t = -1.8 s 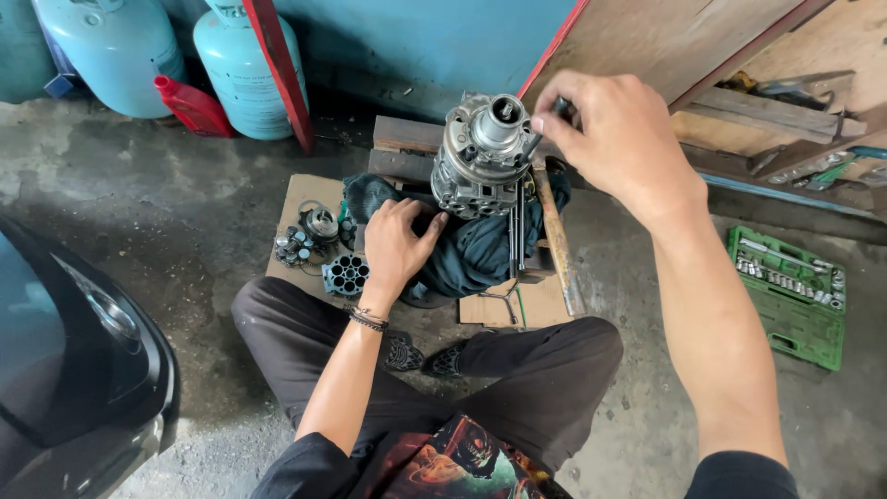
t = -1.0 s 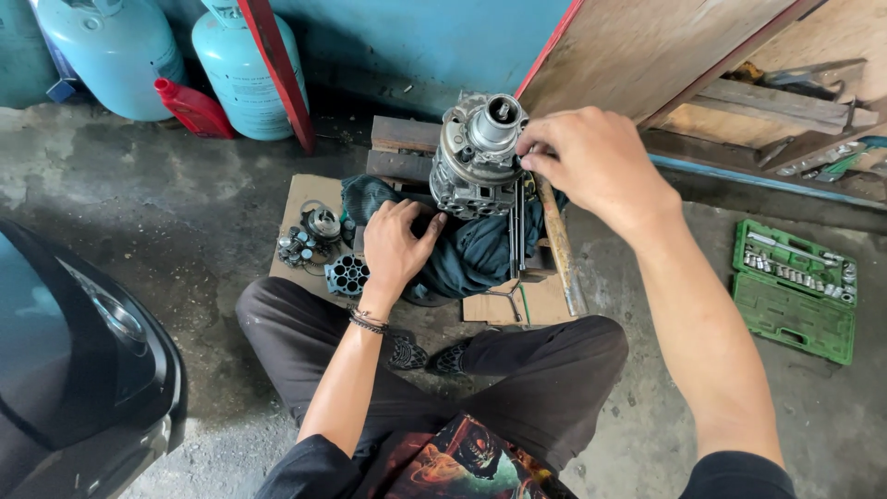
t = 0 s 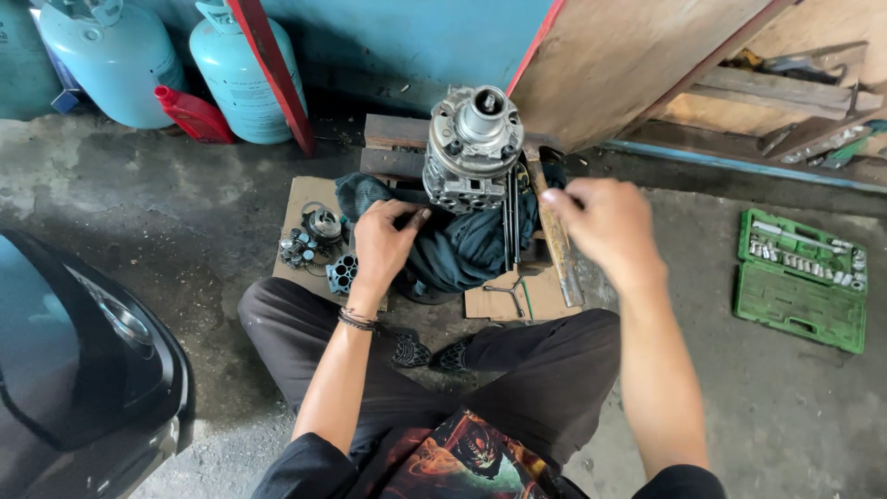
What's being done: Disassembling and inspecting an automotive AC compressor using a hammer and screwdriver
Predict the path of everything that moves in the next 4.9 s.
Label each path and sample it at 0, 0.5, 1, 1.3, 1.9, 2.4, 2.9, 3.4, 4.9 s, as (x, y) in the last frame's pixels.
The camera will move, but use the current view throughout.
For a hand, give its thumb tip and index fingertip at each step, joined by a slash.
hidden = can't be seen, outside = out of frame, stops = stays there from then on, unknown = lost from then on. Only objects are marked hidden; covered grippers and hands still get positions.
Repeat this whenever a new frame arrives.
dark teal rag: (455, 249) (455, 249) (455, 249) (455, 249) (455, 249) (441, 240) (465, 237) (467, 241) (475, 239)
long dark through-bolt: (516, 219) (519, 217) (543, 207) (497, 270) (466, 275) (437, 264) (418, 216) (400, 215) (413, 221)
left hand: (425, 214)/(421, 213) (419, 209)/(415, 213) (395, 209)/(400, 207) (476, 264)/(486, 239) (367, 201)/(346, 186) (346, 201)/(347, 206) (432, 260)/(435, 243) (437, 260)/(433, 246) (462, 264)/(456, 258)
right hand: (556, 195)/(562, 213) (519, 249)/(522, 245) (535, 254)/(529, 247) (504, 311)/(493, 298) (493, 312)/(481, 327) (466, 309)/(445, 298) (445, 272)/(446, 260) (479, 272)/(475, 271) (458, 278)/(457, 301)

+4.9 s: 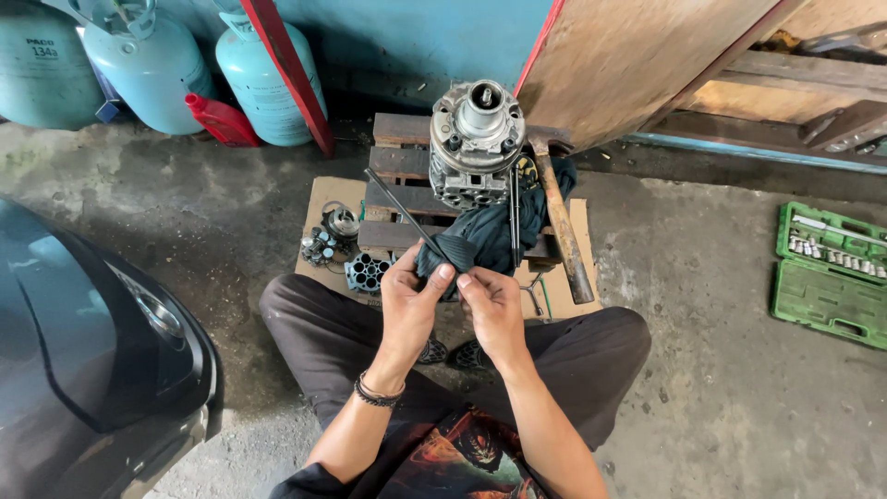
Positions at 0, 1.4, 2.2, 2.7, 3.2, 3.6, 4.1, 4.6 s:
long dark through-bolt: (410, 222) (445, 269) (457, 260) (453, 279) (451, 277) (459, 269) (460, 274) (449, 275)
left hand: (456, 264)/(451, 258) (422, 232)/(421, 222) (430, 241)/(434, 228) (437, 242)/(440, 231) (433, 242)/(438, 229) (432, 245)/(432, 233) (430, 238)/(426, 228) (405, 233)/(402, 227)
right hand: (458, 278)/(457, 301) (482, 306)/(459, 308) (487, 288)/(475, 284) (476, 295)/(461, 306) (479, 289)/(460, 288) (478, 286)/(473, 275) (476, 293)/(471, 276) (478, 292)/(475, 312)

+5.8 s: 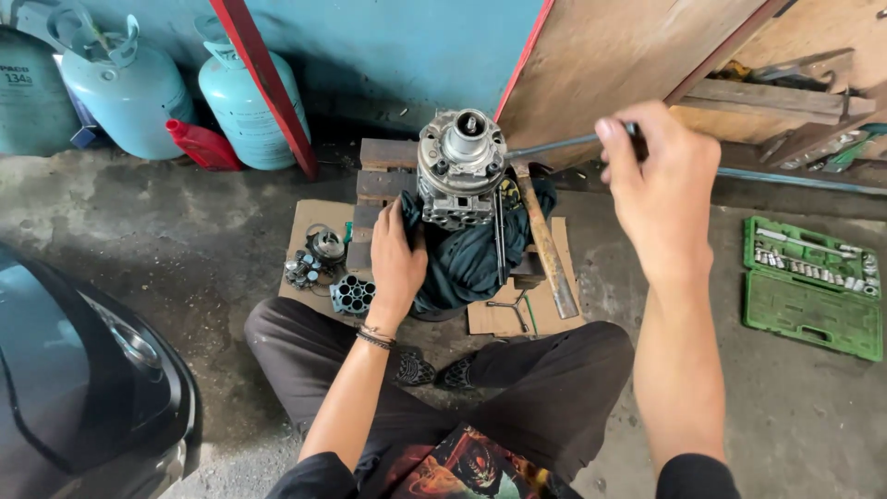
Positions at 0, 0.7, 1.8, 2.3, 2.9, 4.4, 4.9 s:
dark teal rag: (460, 258) (460, 258) (461, 258) (462, 262) (462, 263) (478, 256) (474, 257)
long dark through-bolt: (568, 143) (522, 97) (504, 135) stops
long dark through-bolt: (502, 236) (502, 236) (502, 236) (502, 236) (514, 234) (439, 249) (425, 243)
left hand: (417, 230)/(400, 196) (422, 234)/(401, 198) (424, 232)/(405, 197) (427, 235)/(408, 197) (428, 232)/(407, 199) (443, 276)/(445, 253) (454, 270)/(460, 270)
right hand: (607, 125)/(607, 135) (533, 69)/(536, 51) (541, 163)/(538, 163) (507, 194)/(505, 186) (520, 187)/(522, 181) (475, 286)/(464, 284) (461, 292)/(450, 292)

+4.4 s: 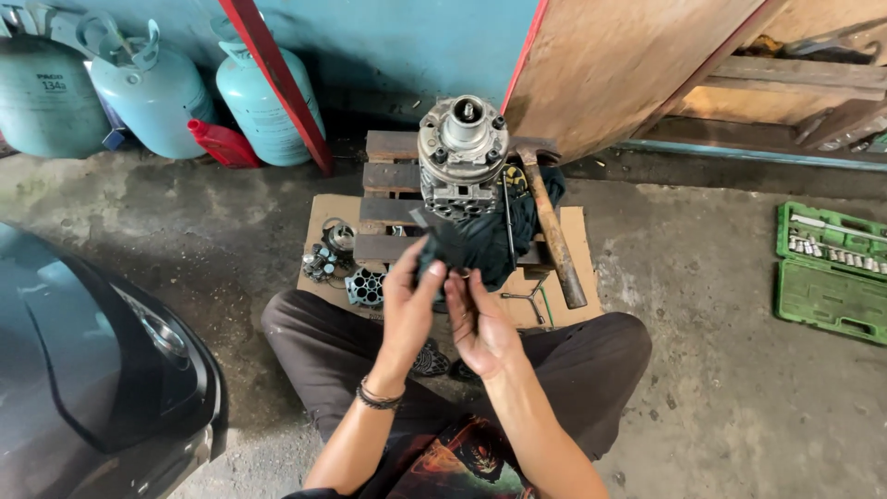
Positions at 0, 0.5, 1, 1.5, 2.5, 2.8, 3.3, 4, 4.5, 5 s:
long dark through-bolt: (437, 241) (422, 236) (424, 241) (434, 231) (420, 239) (420, 240) (436, 268) (451, 295) (455, 290) (455, 281)
left hand: (439, 267)/(441, 244) (449, 262)/(455, 261) (448, 264)/(457, 256) (443, 273)/(460, 265) (474, 280)/(476, 281) (450, 263)/(455, 272) (421, 242)/(432, 252) (431, 251)/(439, 246) (435, 252)/(442, 252) (432, 251)/(442, 253)
right hand: (478, 278)/(467, 276) (462, 284)/(452, 285) (465, 294)/(464, 286) (477, 282)/(474, 278) (475, 282)/(471, 287) (469, 293)/(467, 285) (477, 313)/(466, 317) (474, 310)/(462, 323) (487, 300)/(462, 320) (488, 299)/(464, 301)

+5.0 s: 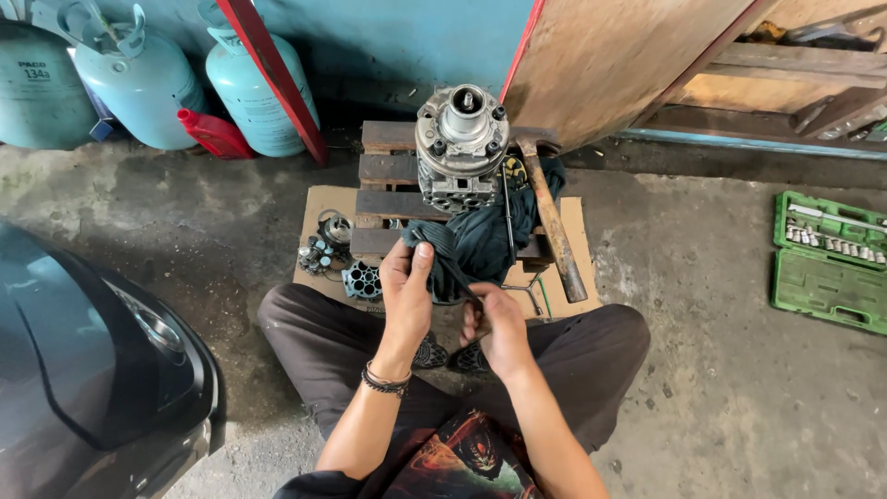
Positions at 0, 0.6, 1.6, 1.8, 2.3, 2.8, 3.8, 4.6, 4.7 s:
left hand: (429, 243)/(439, 244) (425, 244)/(437, 250) (436, 250)/(444, 259) stops
right hand: (485, 291)/(461, 294) (477, 290)/(455, 298) (476, 295)/(468, 304) (467, 298)/(471, 291) (467, 303)/(473, 295) (474, 294)/(466, 303) (476, 295)/(473, 297) (472, 300)/(470, 300) (470, 300)/(475, 294)

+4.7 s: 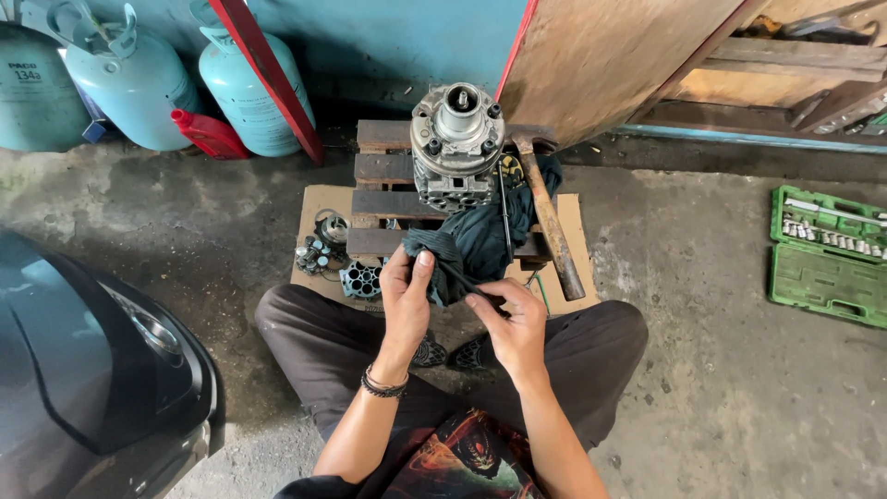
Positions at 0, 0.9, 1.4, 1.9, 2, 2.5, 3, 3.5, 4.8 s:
long dark through-bolt: (457, 279) (530, 161) (425, 77) (406, 81) (408, 87) (416, 100) stops
left hand: (429, 252)/(439, 260) (388, 193)/(381, 178) (410, 211)/(392, 179) (414, 211)/(394, 179) (413, 213)/(393, 180) (415, 214)/(393, 180) (415, 212)/(396, 178) (414, 213)/(394, 180) (400, 197)/(397, 188)
right hand: (468, 298)/(472, 291) (555, 169)/(543, 173) (455, 50)/(456, 53) (418, 45)/(418, 45) (420, 65)/(420, 65) (423, 95)/(415, 81) (426, 93)/(428, 89) (509, 53)/(502, 51) (519, 160)/(517, 145)

